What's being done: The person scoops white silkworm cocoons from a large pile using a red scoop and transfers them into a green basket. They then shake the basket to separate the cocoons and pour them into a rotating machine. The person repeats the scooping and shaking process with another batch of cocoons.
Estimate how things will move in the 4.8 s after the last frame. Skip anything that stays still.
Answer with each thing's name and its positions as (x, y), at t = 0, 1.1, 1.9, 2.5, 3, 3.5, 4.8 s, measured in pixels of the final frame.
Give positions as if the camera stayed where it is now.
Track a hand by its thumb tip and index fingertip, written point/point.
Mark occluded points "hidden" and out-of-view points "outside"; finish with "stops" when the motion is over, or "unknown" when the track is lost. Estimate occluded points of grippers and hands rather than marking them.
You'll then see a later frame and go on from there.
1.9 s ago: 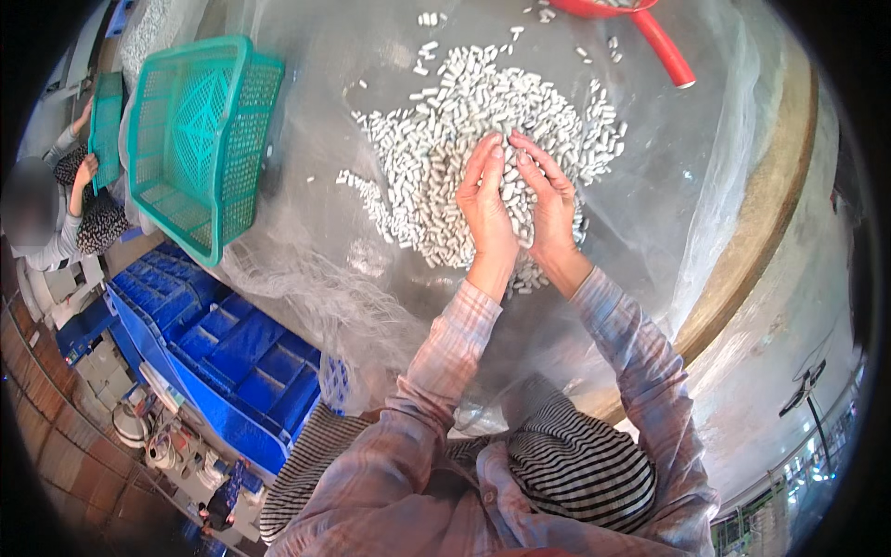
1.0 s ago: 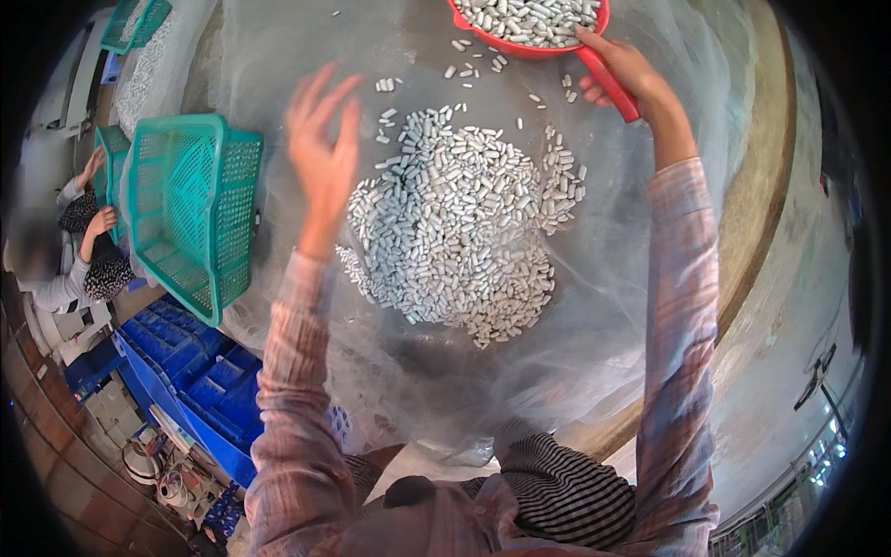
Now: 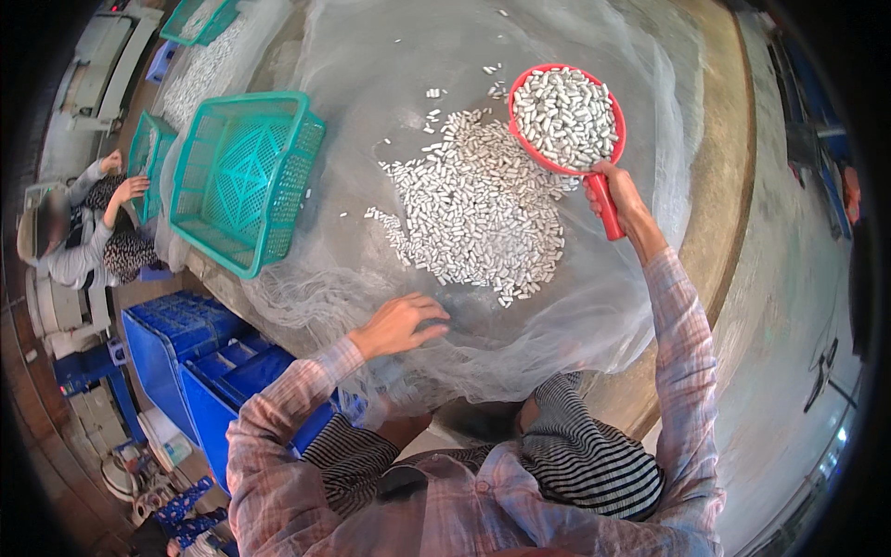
red plastic scoop: (568, 121) (656, 363) stops
green plastic basket: (245, 178) (245, 178) (245, 178) (245, 178) (245, 178) (245, 178) (202, 189)
white mesh net sheet: (480, 223) (480, 223) (480, 223) (407, 181) (375, 176) (445, 208) (441, 347)
scoopful of white cocoons: (565, 117) (657, 360) stops
left hand: (439, 335)/(446, 316) (426, 340)/(456, 310) (293, 259)/(260, 268) (165, 103)/(179, 100) (109, 156)/(119, 147) (245, 310)/(225, 281) (202, 263)/(205, 257)
right hand: (593, 164)/(587, 181) (641, 380)/(629, 377) (521, 378)/(497, 334) (650, 154)/(625, 104) (721, 227)/(692, 134) (567, 272)/(572, 259) (736, 279)/(732, 276)

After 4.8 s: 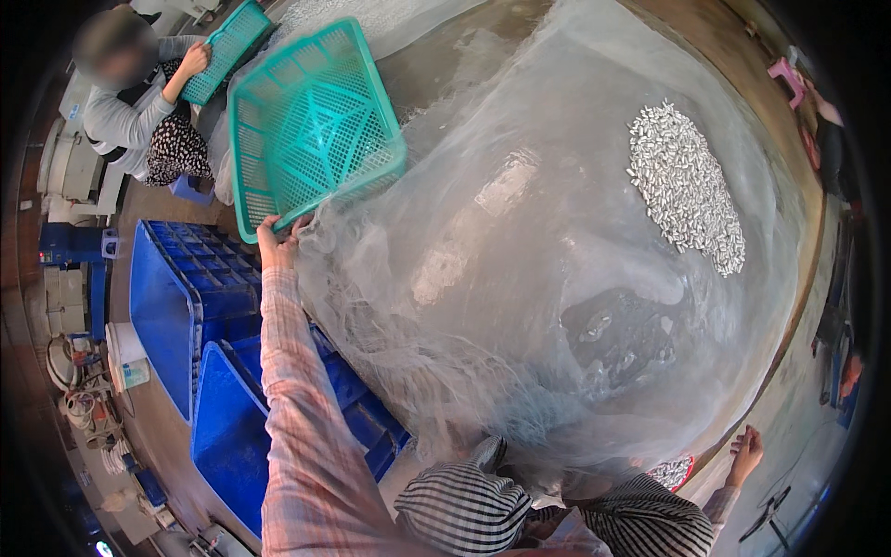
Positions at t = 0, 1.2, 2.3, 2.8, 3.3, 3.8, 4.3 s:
red plastic scoop: (672, 473) (672, 473) (659, 481) (742, 441) (669, 318) (645, 253) (338, 165)
green plastic basket: (315, 130) (641, 338) (648, 327) (593, 310) (566, 311) stops
scoopful of white cocoons: (671, 473) (671, 473) (658, 480) (745, 434) (559, 308) stops
left hand: (276, 215)/(281, 209) (527, 106)/(485, 101) (616, 268)/(623, 249) (591, 229)/(580, 231) (539, 217)/(537, 214) (605, 231)/(601, 197) (327, 186)/(331, 183)
right hand: (750, 431)/(748, 427) (670, 404)/(687, 373) (636, 490)/(630, 493) (695, 489)/(698, 485) (686, 377)/(713, 360) (657, 354)/(682, 302) (702, 377)/(711, 356)

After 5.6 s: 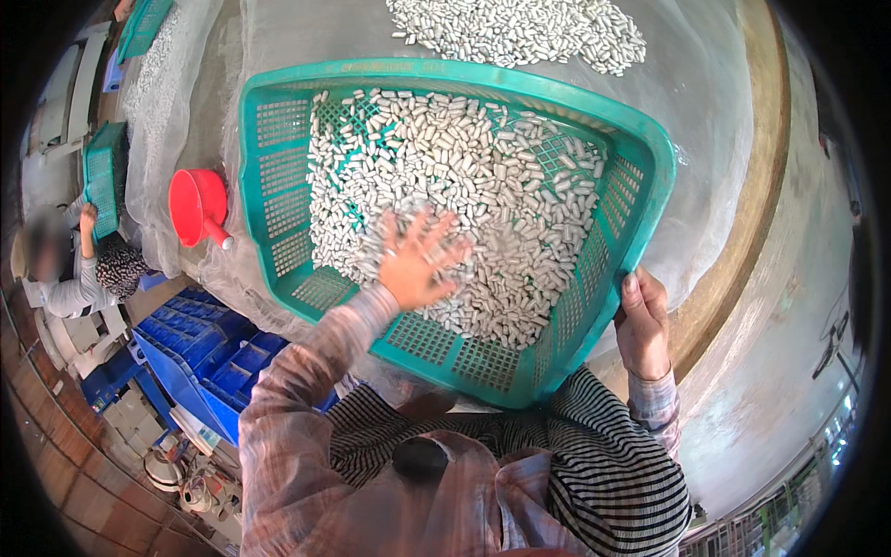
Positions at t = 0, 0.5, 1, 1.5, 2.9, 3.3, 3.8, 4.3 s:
green plastic basket: (457, 223) (454, 227) (451, 230) (446, 232) (431, 237) stops
scoopful of white cocoons: (452, 209) (453, 214) (452, 213) (443, 218) (417, 229) (409, 220) (402, 223) (414, 229)
left hand: (457, 274)/(468, 238) (472, 274)/(490, 237) (496, 284)/(510, 228) (537, 184)/(519, 149) (401, 211)/(391, 169) (455, 313)/(475, 275) (457, 126)/(447, 124) (411, 145)/(372, 119)
right hand: (630, 270)/(600, 274) (636, 238)/(604, 257) (642, 219)/(611, 229) (611, 236)/(648, 182) (578, 254)/(618, 172) (584, 252)/(626, 177) stops

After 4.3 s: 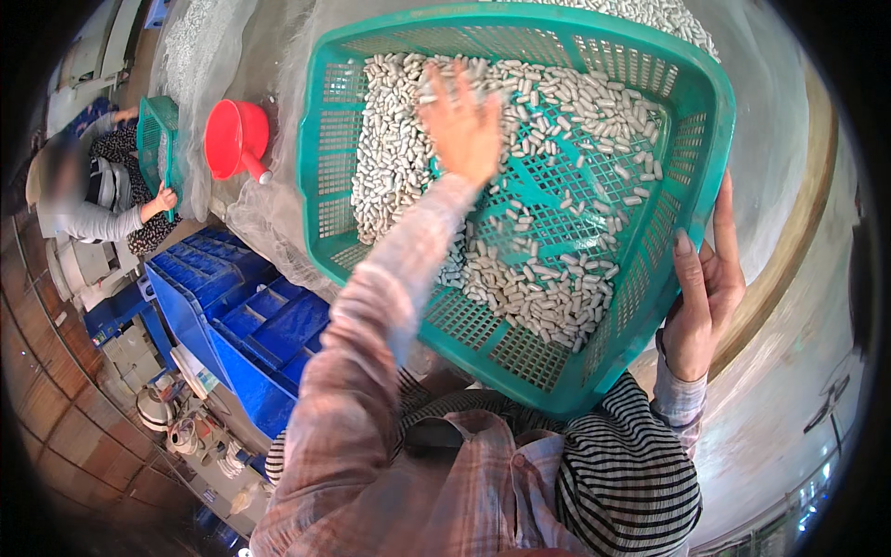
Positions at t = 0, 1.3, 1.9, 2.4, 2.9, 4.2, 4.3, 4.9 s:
green plastic basket: (515, 201) (512, 190) (518, 190) (499, 171) (490, 161) (419, 164) (408, 161) (383, 163)
scoopful of white cocoons: (480, 188) (468, 176) (483, 172) (463, 159) (462, 151) (408, 166) stops
left hand: (497, 102)/(460, 67) (571, 155)/(553, 99) (601, 211)/(604, 154) (379, 128)/(355, 98) (570, 213)/(580, 186) (317, 195)/(307, 167) (290, 213)/(283, 174) (290, 240)/(283, 198)
right hand: (678, 235)/(718, 174) (678, 215)/(713, 172) (681, 207)/(713, 162) (655, 206)/(680, 175) (652, 194)/(674, 167) (627, 202)/(620, 151) (590, 179)/(594, 126) (379, 266)/(353, 232)

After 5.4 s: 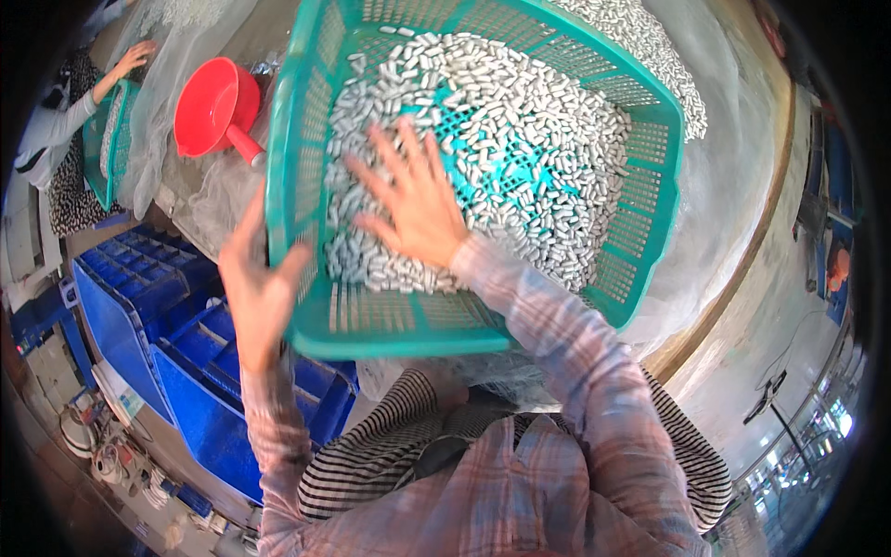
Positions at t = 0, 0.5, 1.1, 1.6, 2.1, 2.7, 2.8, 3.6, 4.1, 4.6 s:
green plastic basket: (473, 167) (445, 198) (450, 190) (430, 199) (448, 184) (448, 183) (448, 183) (467, 171) (480, 174) (548, 179)
scoopful of white cocoons: (476, 164) (479, 199) (473, 190) (459, 190) (493, 181) (489, 175) (484, 175) (480, 174) (480, 174) (463, 163)
left hand: (298, 248)/(277, 181) (283, 297)/(258, 245) (283, 273)/(260, 218) (306, 314)/(250, 238) (291, 272)/(270, 220) (288, 264)/(265, 210) (282, 262)/(261, 208) (270, 214)/(259, 162) (348, 185)/(336, 143) (514, 104)/(495, 60)
right hand: (357, 221)/(351, 160) (367, 167)/(377, 121) (388, 176)/(400, 122) (452, 173)/(464, 121) (408, 125)/(442, 78) (415, 173)/(422, 122) (378, 278)/(352, 241) (512, 238)/(489, 214) (623, 206)/(641, 186) (688, 198)/(709, 172)

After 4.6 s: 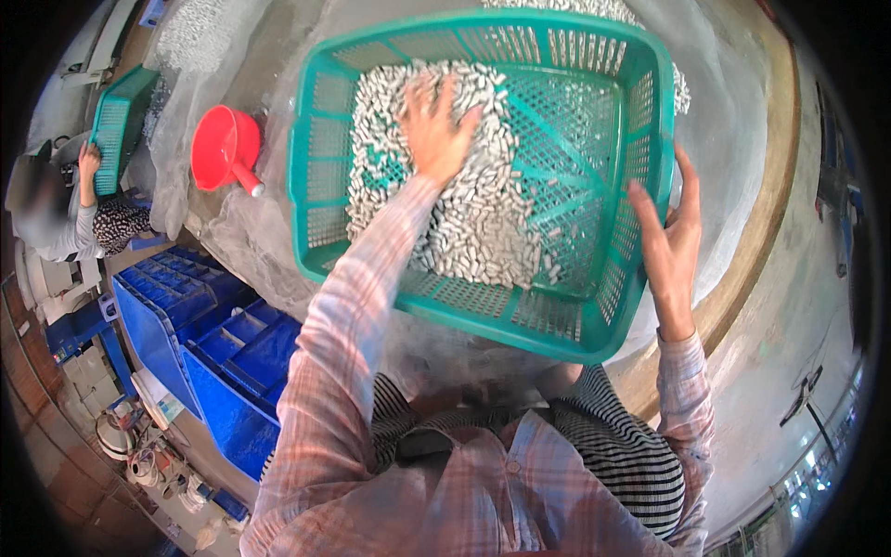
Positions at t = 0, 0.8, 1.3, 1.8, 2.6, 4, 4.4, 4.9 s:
green plastic basket: (484, 181) (500, 171) (512, 173) (509, 173) (506, 174) (488, 174) stops
scoopful of white cocoons: (443, 174) (462, 168) (475, 179) (485, 180) (485, 179) (482, 170) stops
left hand: (477, 113)/(453, 74) (596, 234)/(618, 190) (469, 79)/(447, 66) (447, 189)/(455, 152) (454, 75)/(435, 67) (399, 97)/(376, 86) (572, 240)/(588, 219) (590, 185)/(581, 134)
right hand: (639, 179)/(670, 147) (673, 157)/(685, 126) (670, 174)/(686, 135) (673, 170)/(686, 140) (671, 163)/(683, 132) (657, 176)/(659, 158) stops

